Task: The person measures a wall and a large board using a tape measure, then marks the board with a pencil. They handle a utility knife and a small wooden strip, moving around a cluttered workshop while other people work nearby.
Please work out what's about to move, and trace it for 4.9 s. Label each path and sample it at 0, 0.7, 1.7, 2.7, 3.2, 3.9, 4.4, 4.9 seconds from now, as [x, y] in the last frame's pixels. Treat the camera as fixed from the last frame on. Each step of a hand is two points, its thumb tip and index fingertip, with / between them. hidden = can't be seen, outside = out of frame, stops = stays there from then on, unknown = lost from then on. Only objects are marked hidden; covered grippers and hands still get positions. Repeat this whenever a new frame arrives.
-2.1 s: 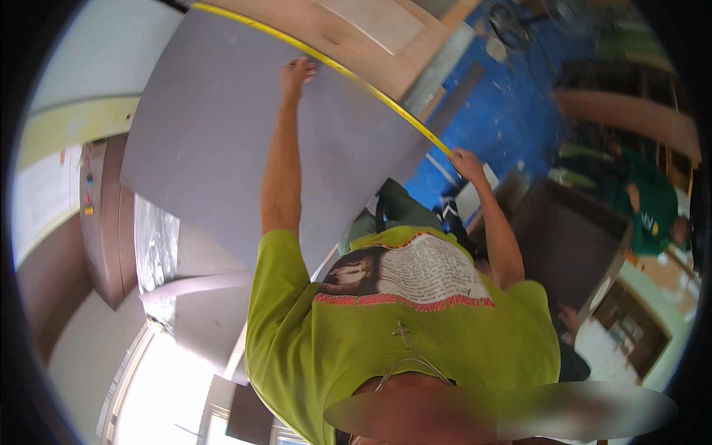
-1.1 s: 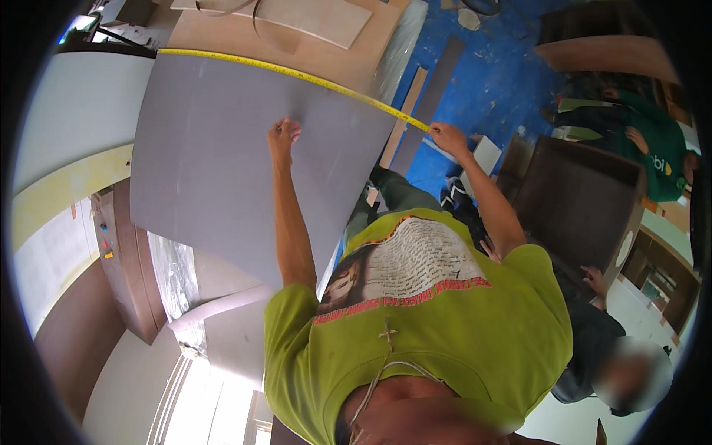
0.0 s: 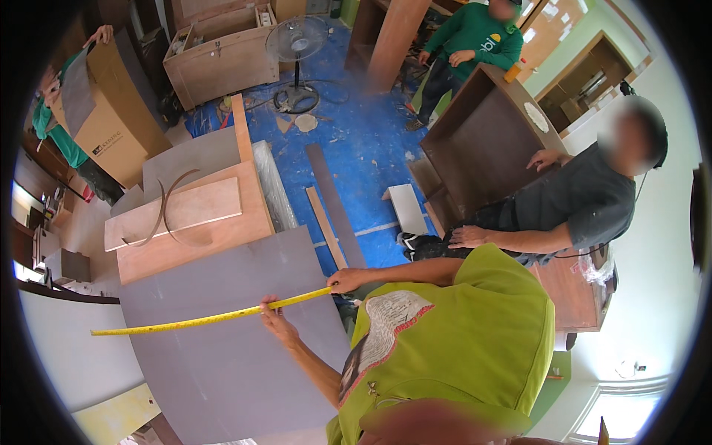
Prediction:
yellow tape measure: [234, 315] [234, 326] [297, 256] [315, 273] [321, 282] [327, 285] [320, 278] [313, 268]
left hand: [262, 305]/[271, 296] [287, 312]/[290, 298] [330, 321]/[338, 319] [329, 328]/[339, 331] [331, 336]/[340, 339] [336, 339]/[344, 342] [324, 308]/[331, 317] [320, 290]/[328, 300]
right hand: [332, 293]/[329, 289] [304, 309]/[299, 298] [286, 239]/[287, 247] [310, 243]/[312, 246] [317, 222]/[315, 215] [319, 219]/[316, 209] [313, 235]/[307, 231] [299, 224]/[295, 223]

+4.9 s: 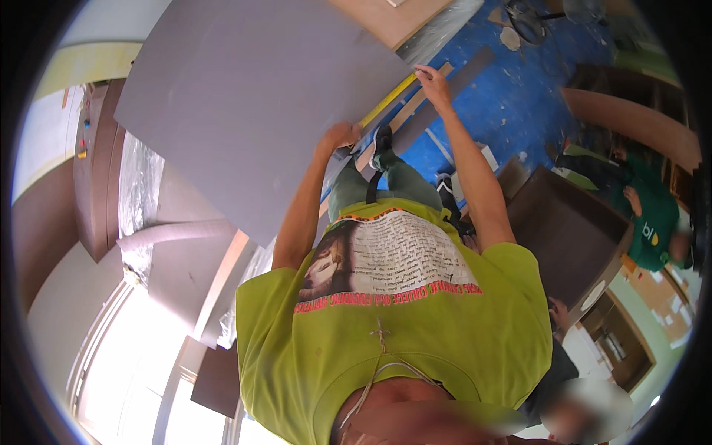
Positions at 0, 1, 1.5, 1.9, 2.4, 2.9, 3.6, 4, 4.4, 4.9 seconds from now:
yellow pencil: hidden hidden [609, 130] [423, 69] [411, 78] [395, 90] [387, 92] [429, 71] stops

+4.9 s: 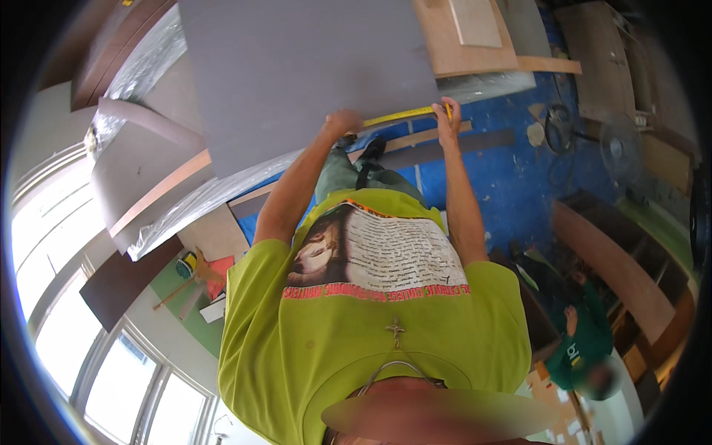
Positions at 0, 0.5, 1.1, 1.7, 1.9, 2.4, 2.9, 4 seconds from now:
yellow tape measure: [392, 117] [395, 119] [394, 118] [381, 122] stops
yellow pencil: [449, 112] [457, 118] [469, 108] [395, 110] [390, 113] stops
right hand: [434, 106]/[443, 100] [445, 111]/[450, 106] [462, 98]/[458, 91] [385, 110]/[388, 110] [382, 112]/[385, 112] stops

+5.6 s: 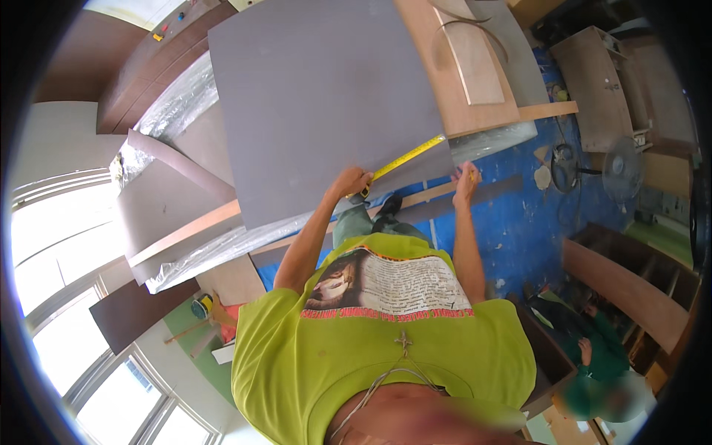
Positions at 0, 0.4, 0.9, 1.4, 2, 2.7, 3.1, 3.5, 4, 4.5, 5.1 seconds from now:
yellow tape measure: [395, 164] [355, 141] [350, 112] [298, 114] [238, 155] [247, 240] [263, 245] [250, 239] [234, 232] [227, 209] [307, 166]
yellow pencil: [475, 171] [466, 184] [443, 198] [453, 187] [464, 174] [458, 176] [433, 211] [421, 226] [404, 230] [365, 193] [334, 160]
large gray laminate sheet: [323, 106] [323, 106] [323, 106] [323, 106] [325, 92] [321, 92] [320, 107] [318, 113] [311, 112] [299, 111] [299, 111]
left hand: [371, 177]/[367, 184] [336, 153]/[336, 164] [330, 126]/[332, 138] [288, 130]/[295, 140] [242, 164]/[248, 171] [244, 224]/[243, 226] [255, 224]/[261, 228] [244, 221]/[247, 226] [232, 214]/[234, 220] [241, 191]/[249, 192] [334, 152]/[330, 130]
right hand: [468, 163]/[466, 162] [456, 169]/[457, 170] [446, 192]/[441, 193] [467, 179]/[468, 177] [452, 170]/[458, 172] [447, 173]/[451, 171] [423, 211]/[426, 211] [405, 227]/[412, 226] [389, 235]/[397, 235] [350, 194]/[359, 187] [324, 152]/[323, 154]

